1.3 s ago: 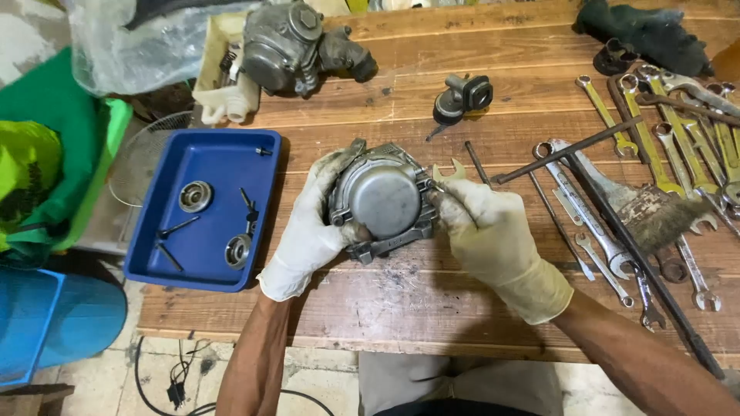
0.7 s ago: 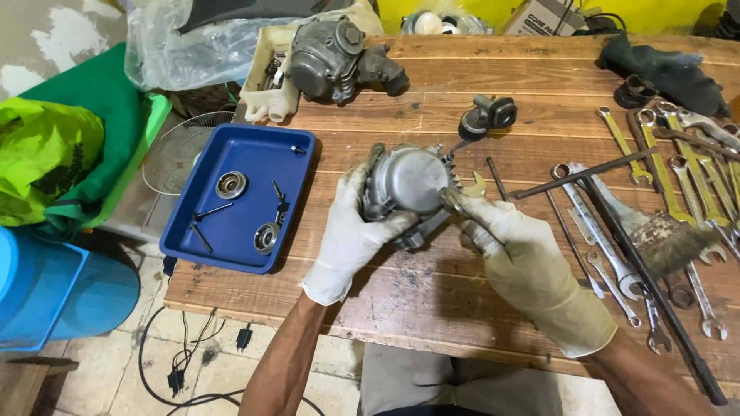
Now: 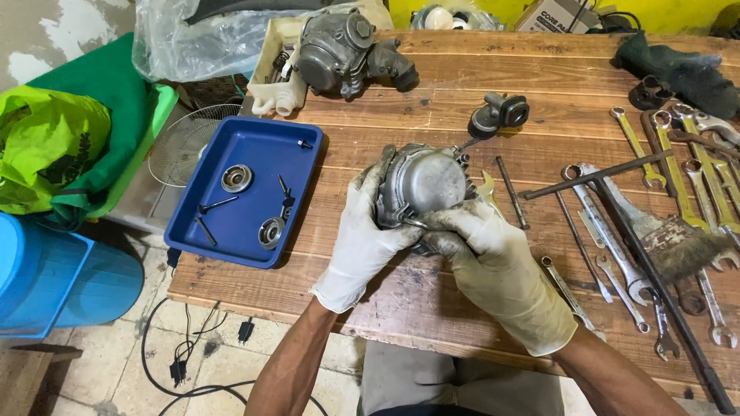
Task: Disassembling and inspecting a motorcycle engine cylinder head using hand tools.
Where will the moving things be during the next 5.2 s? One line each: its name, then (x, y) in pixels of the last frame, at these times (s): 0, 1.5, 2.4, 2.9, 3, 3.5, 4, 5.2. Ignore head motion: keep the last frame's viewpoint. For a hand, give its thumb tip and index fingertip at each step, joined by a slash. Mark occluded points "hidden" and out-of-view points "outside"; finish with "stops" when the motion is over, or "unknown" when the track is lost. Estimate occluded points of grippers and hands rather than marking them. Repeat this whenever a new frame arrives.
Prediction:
grey metal cylinder head: (423, 190) (431, 200) (443, 216) (407, 175) (404, 171) (453, 227) (463, 234) (455, 226)
thin L-shaped metal wrench: (425, 225) (440, 242) (459, 276) (502, 246) (523, 243) (560, 248) (560, 236) (568, 268)
left hand: (429, 228)/(387, 161) (443, 237)/(391, 167) (453, 270)/(414, 182) (402, 190)/(378, 145) (399, 184)/(378, 143) (465, 288)/(440, 210) (476, 298)/(456, 221) outside/(509, 244)
right hand: (434, 231)/(433, 226) (451, 247)/(449, 255) (460, 282)/(449, 282) (506, 257)/(481, 257) (520, 248)/(500, 242) (568, 288)/(555, 254) (577, 250)/(571, 231) (524, 299)/(521, 247)

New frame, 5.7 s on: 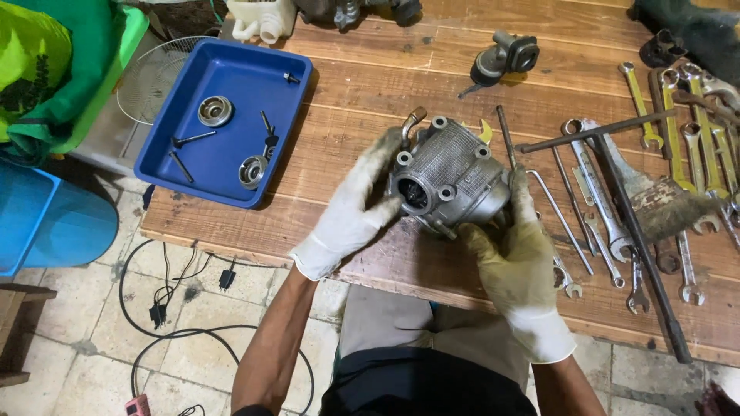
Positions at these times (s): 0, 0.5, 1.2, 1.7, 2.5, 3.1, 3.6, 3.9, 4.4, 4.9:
grey metal cylinder head: (449, 176) (435, 177) (429, 184) (430, 183) (446, 169) stops
round metal valve cap: (253, 172) (253, 172) (253, 172) (253, 172) (251, 168) (244, 158) (415, 262) (425, 263) (440, 261) (459, 271)
left hand: (400, 202)/(399, 141) (412, 230)/(387, 172) (388, 239)/(360, 199) (375, 208)/(346, 168) (250, 174)/(250, 150) (261, 158)/(258, 147) (398, 258)/(425, 225) (414, 253)/(430, 237) (450, 274)/(447, 235) (466, 297)/(454, 249)
right hand: (464, 230)/(523, 171) (475, 198)/(495, 135) (462, 196)/(488, 149) (451, 211)/(487, 152) (514, 230)/(529, 192) (520, 278)/(521, 243) (436, 313)/(456, 249) (447, 301)/(473, 261) (452, 286)/(464, 253) (475, 289)/(468, 249)

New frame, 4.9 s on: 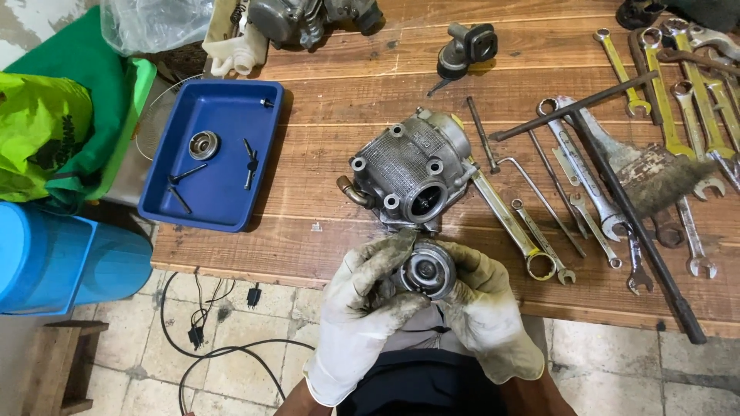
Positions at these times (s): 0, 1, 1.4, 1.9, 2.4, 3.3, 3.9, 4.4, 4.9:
round metal valve cap: (427, 270) (408, 269) (401, 267) (410, 271) (413, 279) (236, 183) stops
left hand: (421, 297)/(404, 250) (418, 294)/(406, 239) (412, 293)/(396, 240) (415, 291)/(398, 242) (430, 301)/(399, 240) (243, 183)/(215, 181) (430, 213)/(414, 131) (439, 204)/(433, 126) (433, 205)/(429, 135)
right hand: (445, 286)/(440, 247) (423, 286)/(427, 259) (419, 290)/(422, 259) (437, 283)/(426, 251) (446, 283)/(426, 255) (451, 272)/(443, 248) (450, 283)/(442, 256) (457, 283)/(451, 257) (456, 281)/(454, 247)

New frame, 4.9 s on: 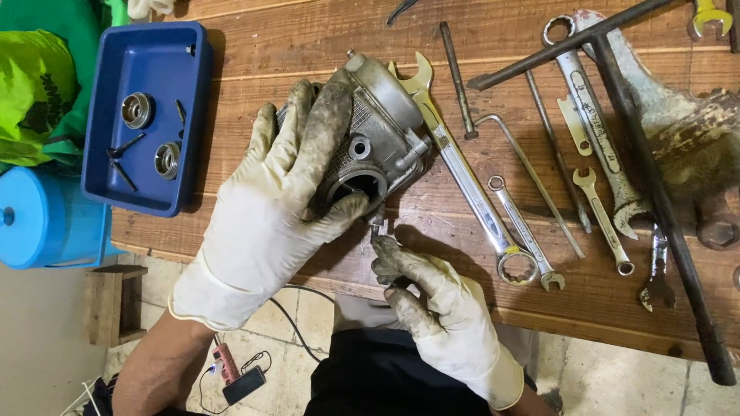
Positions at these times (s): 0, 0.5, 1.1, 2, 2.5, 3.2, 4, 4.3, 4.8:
grey metal cylinder head: (358, 139) (359, 137) (359, 138) (350, 135) (326, 135) (336, 136) (339, 134) (340, 135) (346, 135)
left hand: (366, 197)/(333, 107) (365, 199)/(333, 120) (369, 199)/(336, 112) (346, 187)/(335, 103) (321, 200)/(216, 115) (313, 208)/(284, 148) (332, 197)/(290, 144) (332, 191)/(289, 144) (343, 193)/(282, 144)
right hand: (394, 294)/(392, 251) (393, 293)/(387, 253) (394, 295)/(389, 252) (493, 199)/(473, 162) (370, 130)/(393, 65) (386, 103)/(397, 44) (396, 111)/(391, 56) (395, 100)/(398, 57) (406, 108)/(424, 63)

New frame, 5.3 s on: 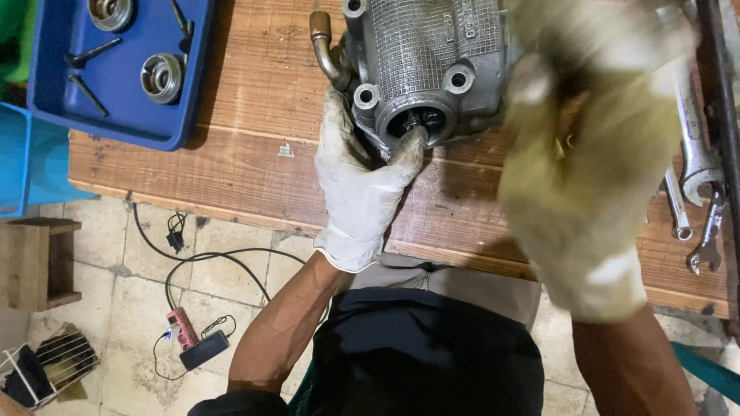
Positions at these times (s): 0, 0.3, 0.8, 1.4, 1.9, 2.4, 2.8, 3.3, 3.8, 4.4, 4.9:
grey metal cylinder head: (425, 67) (435, 67) (434, 64) (433, 64) (434, 61) (433, 53) (443, 40) (441, 56) (438, 66) stops
left hand: (422, 132)/(363, 72) (404, 132)/(351, 78) (405, 132)/(350, 78) (403, 127)/(349, 76) (404, 128)/(350, 74) (407, 126)/(347, 66) (434, 127)/(354, 24) (389, 99)/(416, 30) (427, 136)/(429, 13) (428, 135)/(432, 13) (431, 130)/(430, 17)
right hand: (529, 68)/(543, 37) (409, 188)/(426, 135) (416, 203)/(429, 113) (409, 203)/(436, 131) (401, 203)/(438, 123) (407, 214)/(430, 132) (495, 226)/(505, 198) (483, 225)/(497, 194) (485, 225)/(486, 186) (486, 228)/(488, 189) (480, 223)/(481, 187)

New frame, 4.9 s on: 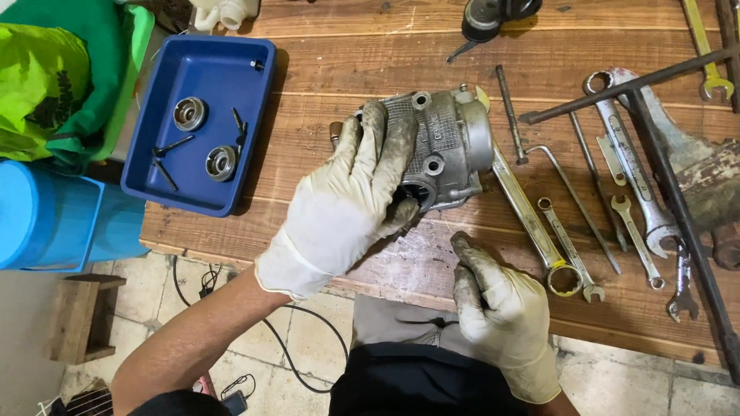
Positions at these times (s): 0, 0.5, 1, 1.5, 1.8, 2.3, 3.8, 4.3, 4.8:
grey metal cylinder head: (416, 153) (417, 151) (417, 151) (419, 151) (419, 151) (419, 151) (426, 148) (421, 150) (418, 131)
left hand: (419, 197)/(409, 125) (420, 199)/(408, 125) (415, 199)/(409, 126) (416, 198)/(407, 126) (416, 199)/(412, 126) (412, 206)/(407, 137) (402, 191)/(398, 111) (406, 193)/(405, 98) (389, 143)/(394, 62)

